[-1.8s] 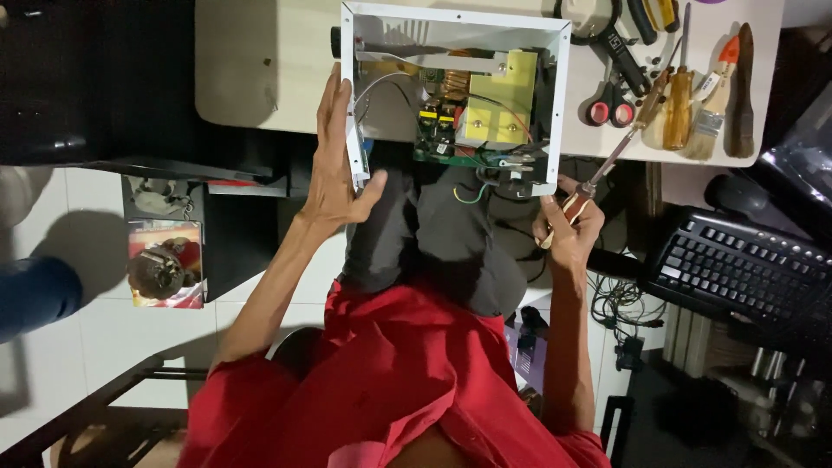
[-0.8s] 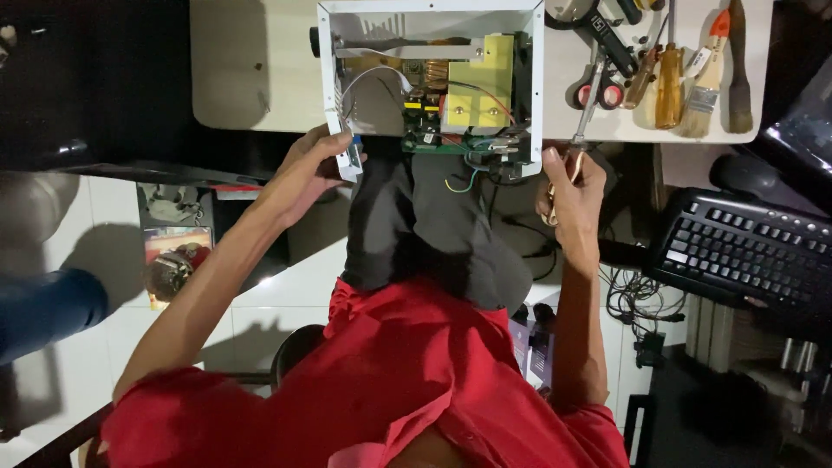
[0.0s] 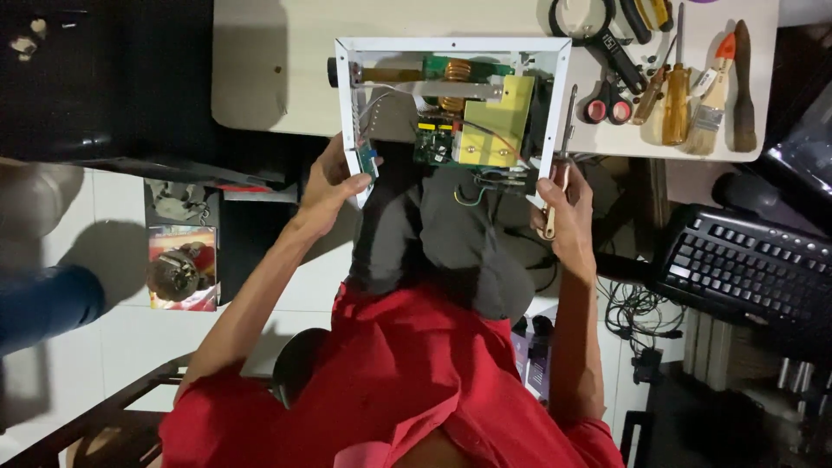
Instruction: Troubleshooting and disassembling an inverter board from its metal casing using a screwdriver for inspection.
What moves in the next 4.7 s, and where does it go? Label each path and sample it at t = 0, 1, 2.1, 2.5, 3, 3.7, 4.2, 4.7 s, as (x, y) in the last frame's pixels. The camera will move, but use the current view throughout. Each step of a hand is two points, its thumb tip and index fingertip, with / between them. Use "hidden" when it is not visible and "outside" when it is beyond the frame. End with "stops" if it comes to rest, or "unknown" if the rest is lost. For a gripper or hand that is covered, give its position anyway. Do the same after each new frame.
screwdriver with stars-and-stripes handle: (563, 162) (561, 156) (559, 166) (559, 166) (560, 171) stops
right hand: (543, 178)/(543, 180) (542, 169)/(544, 158) (544, 167)/(543, 148) (547, 170)/(542, 151) (544, 176)/(544, 149) (540, 176)/(543, 150) (546, 195)/(551, 162) (540, 186)/(553, 152)

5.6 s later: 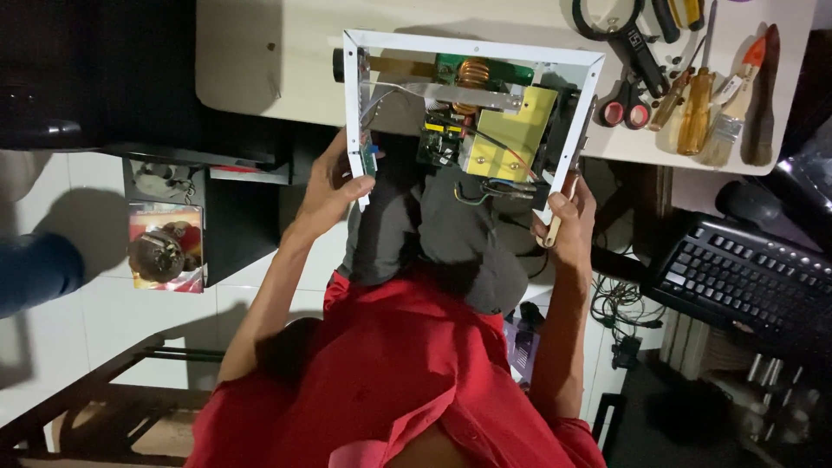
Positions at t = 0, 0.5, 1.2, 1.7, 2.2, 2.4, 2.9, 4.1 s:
white metal inverter casing with circuit board: (464, 114) (469, 107) (469, 103) (470, 93) (469, 94) (467, 94) (470, 97) (511, 32)
screwdriver with stars-and-stripes handle: (572, 175) (573, 169) (578, 167) (583, 161) (584, 168) (593, 175) (592, 190) (719, 60)
left hand: (375, 177)/(362, 119) (377, 166)/(368, 117) (377, 162)/(367, 116) (376, 144)/(367, 110) (380, 139)/(366, 110) (374, 139)/(360, 117) (385, 179)/(366, 138) (370, 26)/(343, 60)
right hand: (555, 192)/(551, 178) (559, 183)/(554, 177) (565, 179)/(557, 177) (582, 170)/(577, 155) (578, 178)/(577, 158) (571, 189)/(560, 187) (554, 201)/(557, 195) (662, 76)/(657, 64)

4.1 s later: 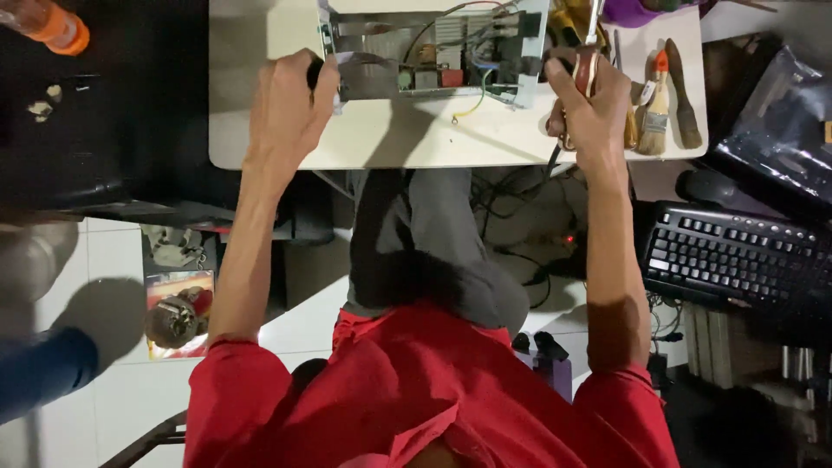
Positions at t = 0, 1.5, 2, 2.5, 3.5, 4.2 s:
screwdriver with stars-and-stripes handle: (589, 49) (570, 36) (567, 73) (568, 82) (562, 54) (571, 92)
left hand: (330, 65)/(313, 96) (331, 28)/(320, 56) (327, 63)/(320, 78) (323, 71)/(317, 77) (326, 32)/(321, 24) (288, 44)/(285, 48)
right hand: (553, 67)/(550, 63) (539, 62)/(559, 79) (538, 98)/(560, 116) (539, 102)/(551, 121) (531, 68)/(537, 74) (538, 100)/(553, 75)

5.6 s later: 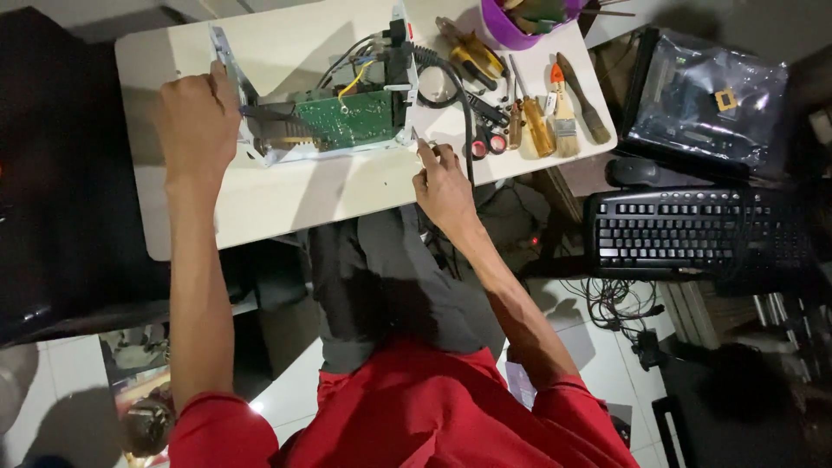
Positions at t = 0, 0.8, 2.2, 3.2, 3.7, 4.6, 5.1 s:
white metal inverter casing with circuit board: (322, 104) (321, 97) (332, 130) stops
screwdriver with stars-and-stripes handle: hidden (438, 206) (446, 255) (430, 282) (435, 282) (438, 263) (402, 271)
left hand: (218, 71)/(220, 114) (212, 64)/(214, 104) (274, 180)/(237, 167) (419, 175)/(408, 156) (422, 171)/(408, 158) (428, 244)/(429, 239) (385, 249)/(387, 246)
right hand: (425, 175)/(421, 142) (421, 159)/(415, 128) (432, 255)/(436, 262) (426, 285)/(431, 290) (435, 265)/(437, 292) (436, 254)/(425, 264) (399, 287)/(398, 273)

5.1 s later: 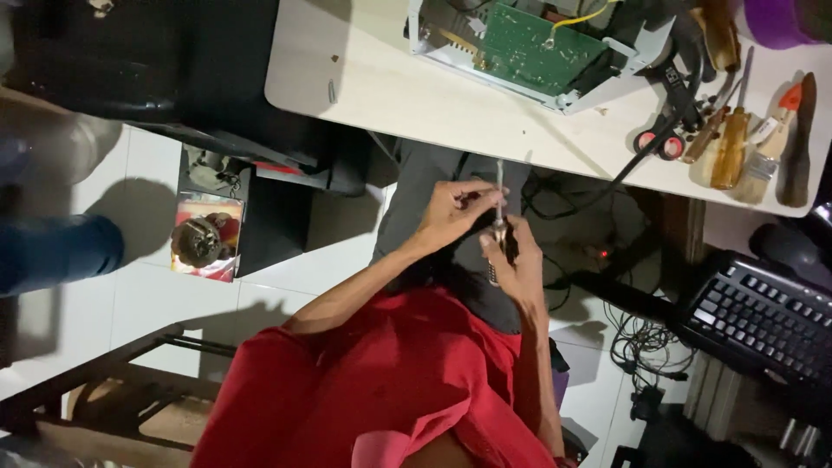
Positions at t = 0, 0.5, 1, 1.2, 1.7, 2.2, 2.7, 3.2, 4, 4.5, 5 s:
white metal inverter casing with circuit board: (530, 47) (530, 47) (530, 47) (530, 47) (530, 47) (530, 47) (530, 47) (530, 47) (541, 16) (563, 18) (549, 69)
screwdriver with stars-and-stripes handle: (499, 224) (482, 211) (461, 197) (468, 193) (486, 196) (485, 200) (485, 200) (486, 198) (513, 207) (627, 217) (667, 195)
left hand: (502, 194)/(505, 191) (471, 197)/(474, 189) (458, 180)/(460, 186) (457, 161)/(459, 178) (492, 66)/(489, 59) (490, 67)/(490, 60) (487, 57)/(491, 63) (504, 26)/(507, 13) outside outside (444, 13)/outside
right hand: (488, 237)/(493, 222) (482, 231)/(483, 208) (461, 214)/(463, 192) (468, 210)/(470, 188) (481, 214)/(487, 193) (480, 216)/(481, 202) (480, 217)/(479, 208) (482, 219)/(481, 208) (485, 218)/(499, 243) (586, 207)/(588, 205) (637, 190)/(649, 170)

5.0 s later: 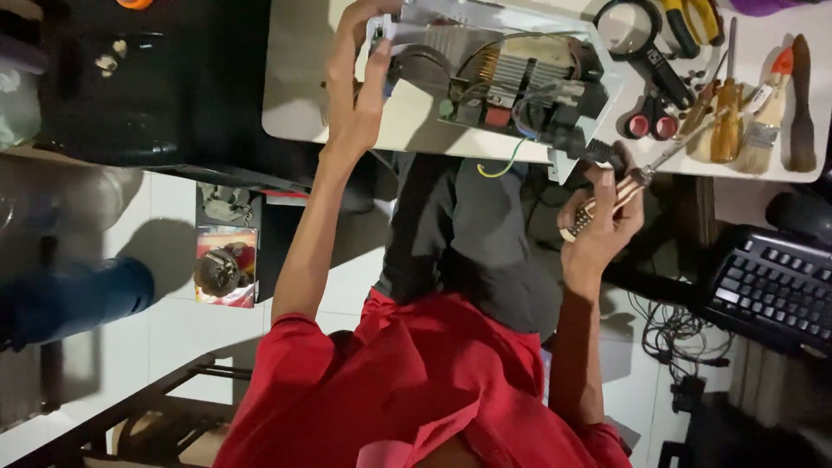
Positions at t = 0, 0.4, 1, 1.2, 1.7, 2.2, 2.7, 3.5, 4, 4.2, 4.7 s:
white metal inverter casing with circuit board: (497, 81) (478, 95) (472, 97) (470, 93) (468, 81) (482, 81) (492, 84) (485, 81) (485, 74) (486, 72) (485, 62)
screwdriver with stars-and-stripes handle: (641, 178) (629, 189) (628, 180) (623, 169) (619, 150) (624, 157) (624, 165) (624, 170) (696, 48) hidden hidden
left hand: (387, 48)/(394, 10) (374, 100)/(382, 63) (373, 111)/(383, 81) (373, 118)/(388, 87) (394, 121)/(396, 92) (392, 137)/(365, 76) (407, 141)/(388, 87) (403, 142)/(393, 94) (403, 144)/(391, 96) (406, 147)/(394, 100) (411, 121)/(381, 78)
right hand: (610, 178)/(620, 156) (593, 202)/(596, 193) (593, 191)/(601, 182) (590, 180)/(597, 173) (587, 156)/(594, 142) (594, 163)/(600, 146) (600, 166)/(608, 143) (601, 176)/(617, 147) (687, 77)/(697, 30) (651, 1)/(645, 11) (597, 42)/(588, 15)

